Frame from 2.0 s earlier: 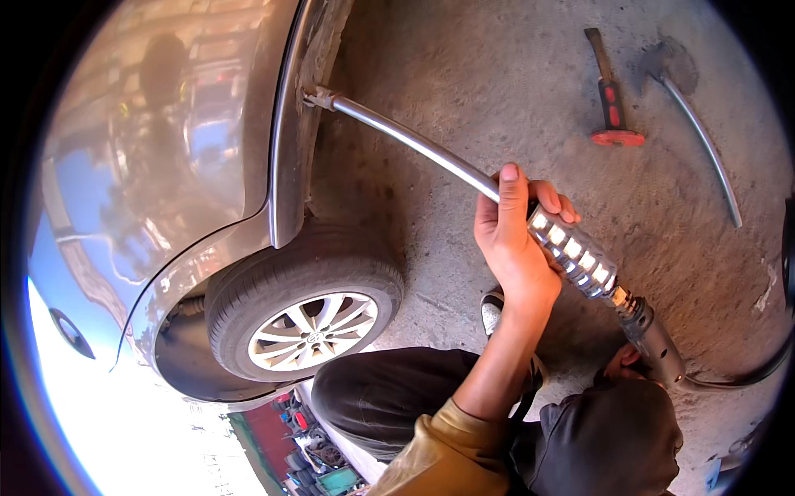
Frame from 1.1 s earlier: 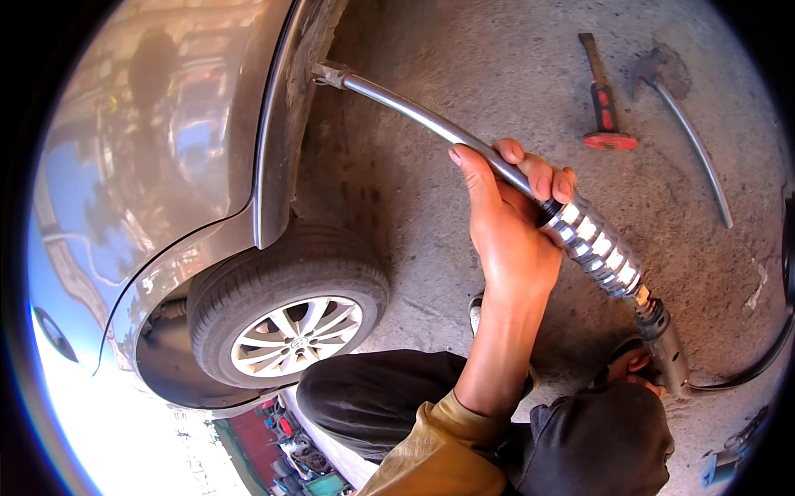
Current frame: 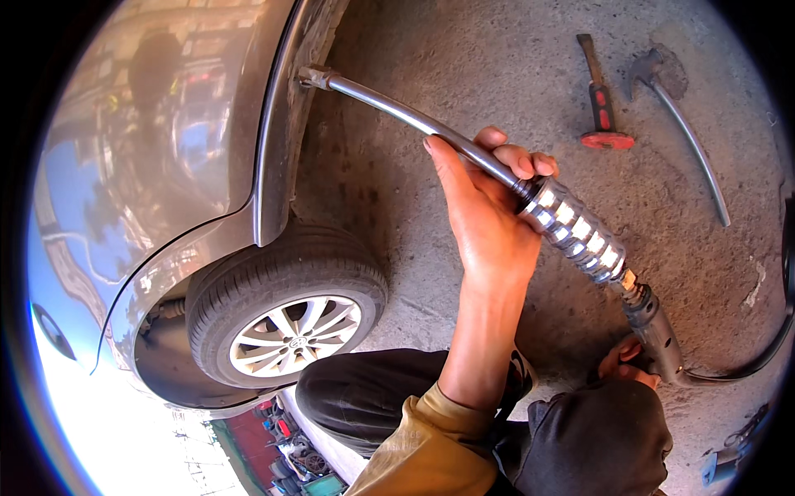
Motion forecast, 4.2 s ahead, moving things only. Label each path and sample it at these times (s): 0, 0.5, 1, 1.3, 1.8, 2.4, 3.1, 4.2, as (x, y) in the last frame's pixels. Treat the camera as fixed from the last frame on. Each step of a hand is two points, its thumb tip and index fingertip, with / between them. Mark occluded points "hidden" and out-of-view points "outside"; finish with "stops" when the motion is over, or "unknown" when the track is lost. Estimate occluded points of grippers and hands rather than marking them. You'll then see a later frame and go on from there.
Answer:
chrome slide hammer dent puller with cable: (528, 191) (531, 189) (532, 188) (537, 193) (601, 259) (540, 194) (532, 186) (533, 200)
left hand: (427, 146)/(501, 142) (428, 143)/(502, 140) (487, 135)/(529, 152) (395, 67)/(409, 85) (593, 221)/(612, 238) (508, 147)/(538, 159) (499, 137)/(533, 150) (518, 149)/(532, 165)

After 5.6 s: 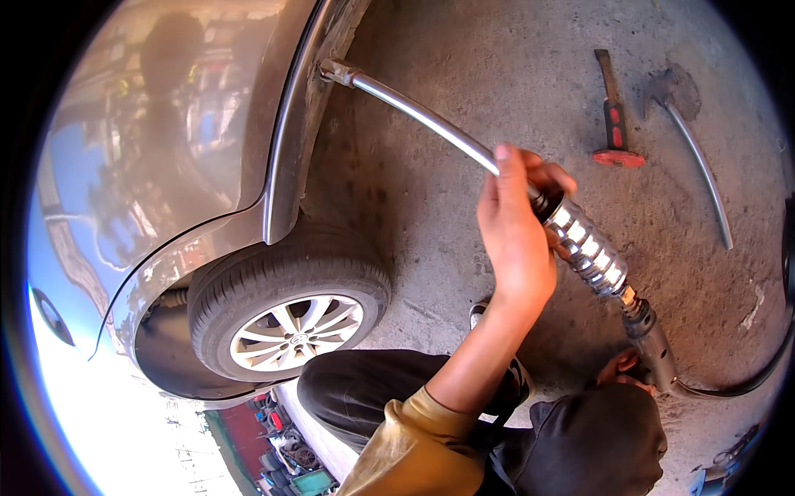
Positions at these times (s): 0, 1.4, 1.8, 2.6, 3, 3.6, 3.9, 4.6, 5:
chrome slide hammer dent puller with cable: (544, 203) (535, 207) (541, 207) (539, 220) (534, 215) (523, 225) (541, 216) (534, 192) (532, 195)
left hand: (496, 150)/(528, 167) (438, 147)/(498, 166) (466, 154)/(525, 173) (511, 168)/(532, 195) (439, 122)/(470, 141) (422, 160)/(470, 188) (434, 156)/(499, 173) (438, 131)/(507, 150) (444, 134)/(508, 154)
right hand: (618, 371)/(624, 355) (623, 383)/(629, 368) (620, 389)/(630, 374) (611, 388)/(619, 374) (610, 385)/(618, 371) (619, 376)/(626, 360) (627, 376)/(634, 360) (621, 372)/(627, 354) (620, 371)/(626, 355)

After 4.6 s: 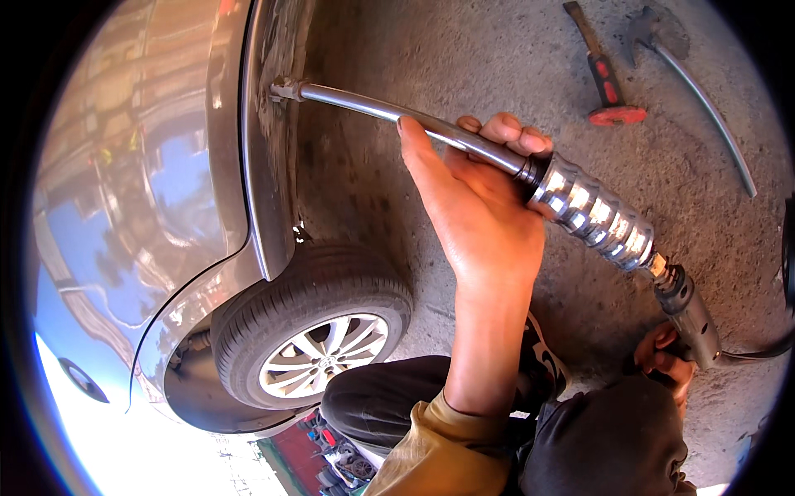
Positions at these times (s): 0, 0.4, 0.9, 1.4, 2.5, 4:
chrome slide hammer dent puller with cable: (534, 175) (532, 178) (534, 179) (529, 190) (522, 189) hidden
claw hammer with metal handle: (696, 87) (696, 87) (696, 87) (696, 87) (696, 87) (340, 126)
left hand: (404, 130)/(486, 134) (410, 132)/(487, 139) (449, 123)/(498, 137) (389, 96)/(432, 114) (414, 137)/(470, 141) (401, 282)/(410, 283)
right hand: (661, 360)/(666, 339) (659, 359)/(665, 340) (656, 356)/(662, 336) (657, 359)/(662, 338) (651, 352)/(656, 334) (386, 144)/(407, 142)

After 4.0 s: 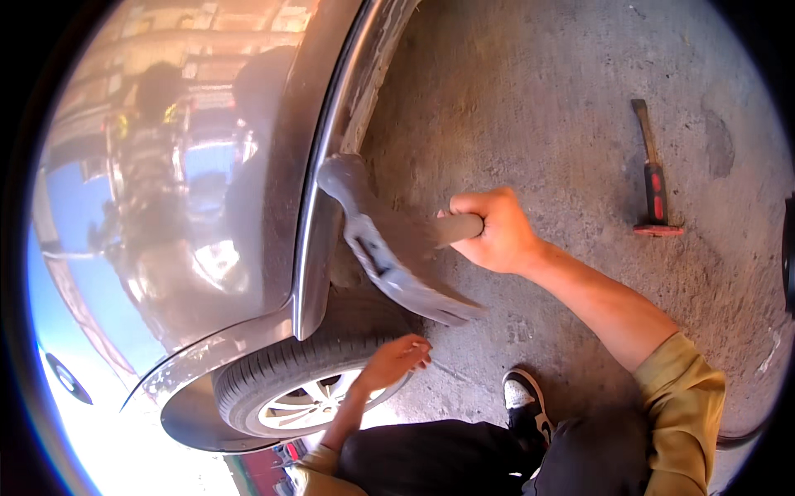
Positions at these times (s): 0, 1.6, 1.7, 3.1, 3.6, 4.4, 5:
claw hammer with metal handle: (441, 232) (465, 248) (437, 239) (514, 180) (425, 254) (382, 262) (411, 279)
left hand: (428, 348)/(434, 348) (390, 361)/(406, 359) (386, 366)/(402, 364) (395, 324)/(405, 303) (315, 288)/(323, 265) (305, 311)/(314, 307) (303, 308)/(314, 303)
right hand: (453, 229)/(473, 230) (413, 247)/(416, 244) (409, 254)/(410, 246) (496, 237)/(512, 251) (390, 245)/(392, 275) (353, 250)/(358, 254) (366, 259)/(370, 261)

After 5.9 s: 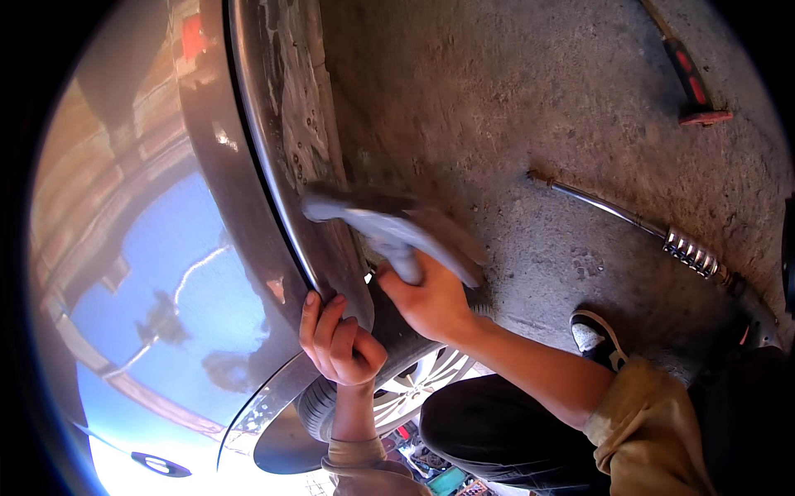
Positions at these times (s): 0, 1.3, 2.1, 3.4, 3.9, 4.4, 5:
chrome slide hammer dent puller with cable: (666, 237) (666, 237) (666, 237) (666, 237) (666, 237) (644, 228) (686, 234)
claw hammer with metal handle: (404, 258) (430, 226) (430, 236) (616, 14) hidden hidden hidden
left hand: (342, 330)/(351, 323) (343, 328)/(351, 324) (347, 331)/(355, 324) (324, 216)/(305, 156) (607, 261)/(600, 241) (609, 197)/(622, 208) (633, 204)/(675, 225)
right hand: (397, 255)/(405, 271) (380, 233)/(393, 262) (371, 226)/(384, 255) (595, 0)/outside unknown

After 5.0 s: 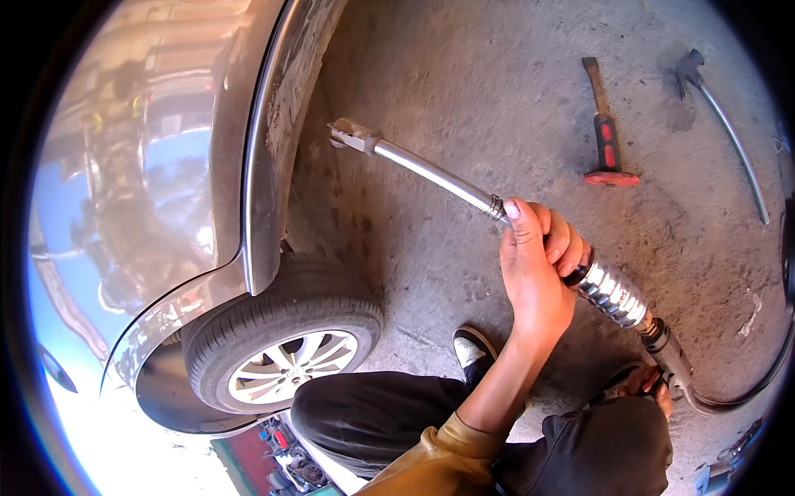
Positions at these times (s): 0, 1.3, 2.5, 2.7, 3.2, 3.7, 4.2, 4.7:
chrome slide hammer dent puller with cable: (565, 260) (554, 228) (563, 233) (558, 224) (556, 231) (558, 252) (560, 242) (548, 239)
left hand: (503, 203)/(544, 233) (471, 154)/(522, 190) (541, 181)/(552, 194) (539, 168)/(549, 186) (523, 180)/(547, 192) (436, 183)/(509, 201) (434, 187)/(507, 195) (429, 184)/(496, 199)
right hand: (667, 393)/(649, 384) (664, 381)/(654, 357) (659, 382)/(650, 354) (656, 379)/(646, 352) (645, 381)/(640, 352) (648, 392)/(649, 362) (640, 398)/(642, 365) (643, 388)/(640, 357)

